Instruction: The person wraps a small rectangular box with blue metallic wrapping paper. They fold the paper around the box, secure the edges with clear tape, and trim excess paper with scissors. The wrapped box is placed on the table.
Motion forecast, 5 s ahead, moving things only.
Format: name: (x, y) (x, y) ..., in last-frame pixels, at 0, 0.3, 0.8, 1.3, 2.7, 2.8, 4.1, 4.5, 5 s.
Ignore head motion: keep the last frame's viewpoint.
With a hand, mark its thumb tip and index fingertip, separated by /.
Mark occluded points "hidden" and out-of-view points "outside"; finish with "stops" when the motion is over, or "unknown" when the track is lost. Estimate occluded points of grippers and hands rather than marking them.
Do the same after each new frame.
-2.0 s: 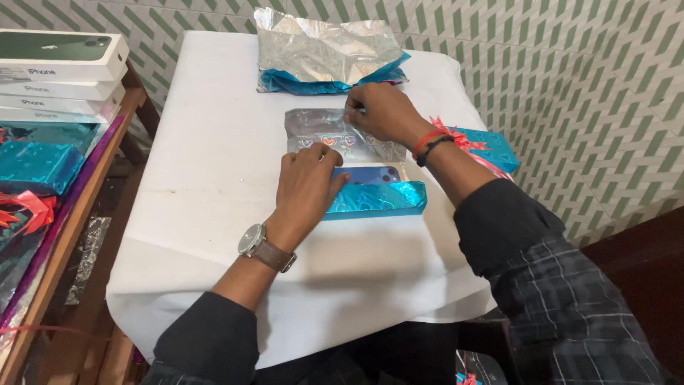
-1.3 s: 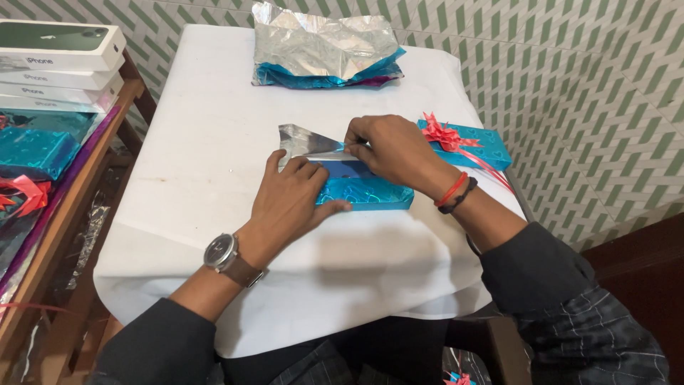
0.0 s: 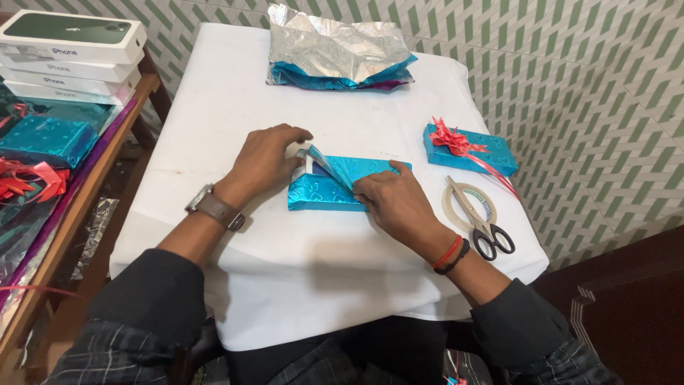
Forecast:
box in blue metallic wrapping paper: (344, 182) (343, 179) (355, 176) (356, 177) (348, 170) stops
black-handled scissors: (480, 225) (480, 225) (480, 225) (480, 225) (480, 225) (480, 225) (466, 205) (476, 216) (406, 225)
roll of clear tape: (469, 206) (469, 206) (469, 206) (469, 206) (469, 206) (469, 206) (459, 199) (462, 198) (415, 189)
left hand: (304, 162)/(310, 138) (289, 153)/(296, 154) (349, 214)/(346, 179) (351, 205)/(348, 191) (342, 198)/(345, 189) (342, 198)/(347, 189) (356, 203)/(355, 174) (357, 201)/(357, 174) (361, 203)/(360, 171)
right hand: (360, 198)/(355, 194) (363, 197)/(358, 194) (363, 198)/(360, 192) (399, 195)/(381, 168) (363, 199)/(364, 185) (363, 199)/(363, 184) (456, 203)/(471, 187) (451, 210)/(468, 202) (407, 230)/(406, 213)

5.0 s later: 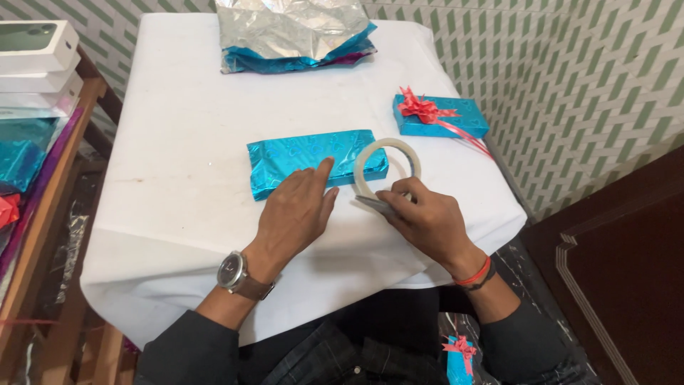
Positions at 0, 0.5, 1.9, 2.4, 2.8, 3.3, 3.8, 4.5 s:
black-handled scissors: (383, 209) (372, 218) (457, 181) (426, 181) (428, 171) (372, 233) (368, 232) (398, 208)
roll of clear tape: (388, 170) (368, 181) (375, 182) stops
left hand: (335, 191)/(329, 159) (325, 186)/(326, 183) (319, 186)/(324, 178) (321, 185)/(326, 180) (319, 187)/(326, 179) (319, 190)/(328, 179) (315, 192)/(328, 178) (324, 186)/(324, 178)
right hand: (386, 212)/(382, 196) (375, 221)/(368, 205) (456, 157)/(438, 164) (451, 163)/(426, 149) (413, 193)/(412, 156) (396, 225)/(364, 191) (379, 230)/(351, 198) (380, 240)/(374, 223)

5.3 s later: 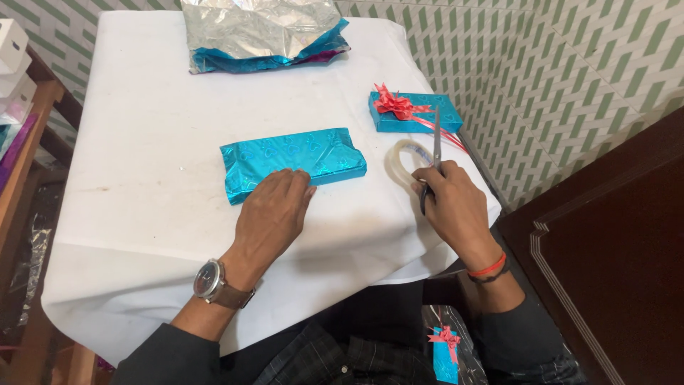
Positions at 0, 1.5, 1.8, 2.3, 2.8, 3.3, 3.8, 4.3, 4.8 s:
black-handled scissors: (436, 163) (418, 175) (423, 179) stops
left hand: (312, 189)/(305, 179) (328, 207)/(302, 179) (330, 210)/(303, 180) (331, 212)/(303, 184) (287, 192)/(297, 179) (282, 190)/(291, 165) (281, 192)/(292, 166) (282, 190)/(292, 163) (286, 193)/(298, 152)
right hand: (418, 186)/(416, 176) (432, 186)/(419, 164) (361, 219)/(355, 191) (342, 218)/(338, 210) (337, 162)/(335, 155) (311, 175)/(310, 167) (308, 184)/(306, 175) (307, 190)/(304, 178) (305, 191)/(305, 183)

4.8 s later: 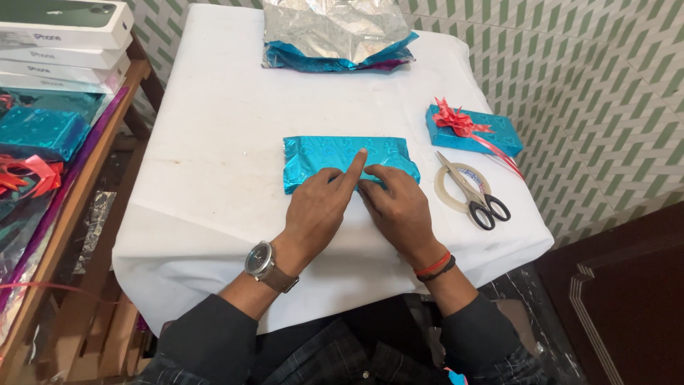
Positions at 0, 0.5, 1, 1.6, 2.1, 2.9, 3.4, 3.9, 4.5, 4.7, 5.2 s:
box in blue metallic wrapping paper: (349, 160) (351, 158) (351, 157) (351, 158) (351, 158) (348, 71) (371, 103) (372, 78) (345, 84) (346, 87) (351, 90)
left hand: (341, 188)/(361, 150) (341, 185)/(357, 156) (341, 185)/(358, 158) (343, 186)/(359, 162) (347, 187)/(359, 162) (345, 175)/(347, 166) (349, 69)/(352, 78) (347, 90)/(341, 54) (334, 98)/(342, 73) (332, 101)/(342, 76) (336, 104)/(346, 78)
right hand: (360, 189)/(362, 180) (363, 188)/(367, 183) (360, 192)/(366, 188) (367, 187)/(372, 180) (360, 189)/(367, 180) (334, 126)/(373, 56) (417, 77)/(364, 70) (372, 102)/(380, 81) (400, 98)/(410, 70) (394, 106)/(394, 77) (385, 99)/(384, 91)

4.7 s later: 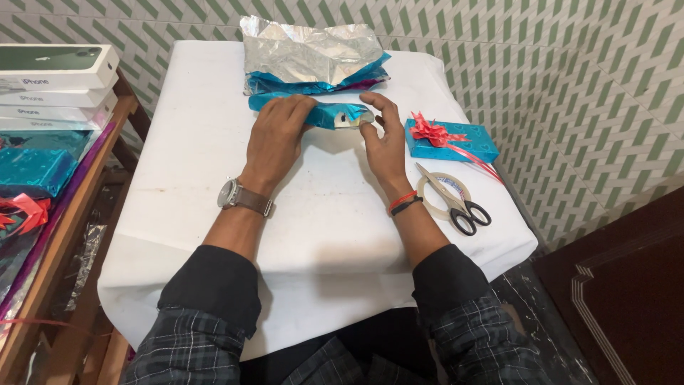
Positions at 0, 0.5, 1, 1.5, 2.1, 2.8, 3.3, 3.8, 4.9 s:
box in blue metallic wrapping paper: (317, 112) (322, 115) (326, 113) (317, 114) (305, 101) (309, 86) (320, 102) (330, 117) (329, 121)
left hand: (305, 126)/(312, 103) (309, 128)/(316, 104) (326, 134)/(330, 106) (324, 135)/(329, 108) (313, 122)/(322, 101) (333, 135)/(342, 122) (338, 135)/(337, 120) (328, 130)/(331, 103) (337, 137)/(350, 115)
right hand: (364, 126)/(362, 100) (354, 121)/(353, 114) (340, 132)/(358, 121) (345, 128)/(355, 125) (374, 113)/(375, 106) (372, 115)/(366, 100) (352, 126)/(379, 89) (355, 134)/(373, 94) (356, 123)/(363, 127)

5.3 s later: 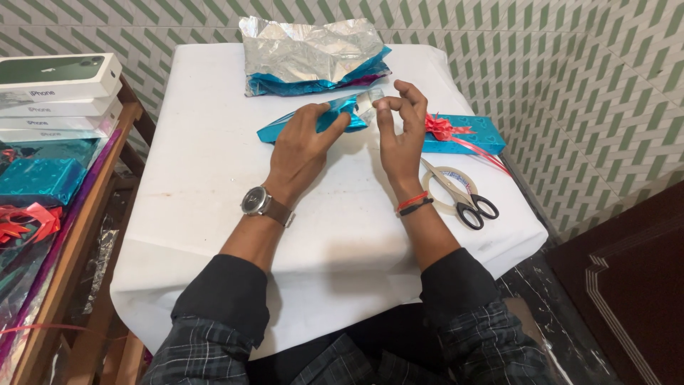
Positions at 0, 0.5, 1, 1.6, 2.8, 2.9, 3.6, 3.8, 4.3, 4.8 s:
box in blue metallic wrapping paper: (324, 118) (320, 116) (326, 94) (317, 115) (323, 109) (322, 110) (311, 123) (307, 123) (325, 135) (335, 148)
left hand: (324, 133)/(345, 115) (313, 135)/(338, 109) (310, 112)/(314, 88) (288, 131)/(283, 104) (298, 106)/(284, 78) (296, 106)/(282, 79) (288, 124)/(277, 101) (281, 122)/(265, 96) (298, 138)/(291, 116) (319, 161)/(316, 139)
right hand: (378, 108)/(375, 105) (349, 130)/(351, 116) (371, 109)/(390, 84) (339, 144)/(354, 112) (327, 163)/(313, 161) (325, 167)/(311, 163) (340, 165)/(323, 168) (353, 144)/(324, 161) (357, 130)/(344, 160) (366, 160)/(371, 126)

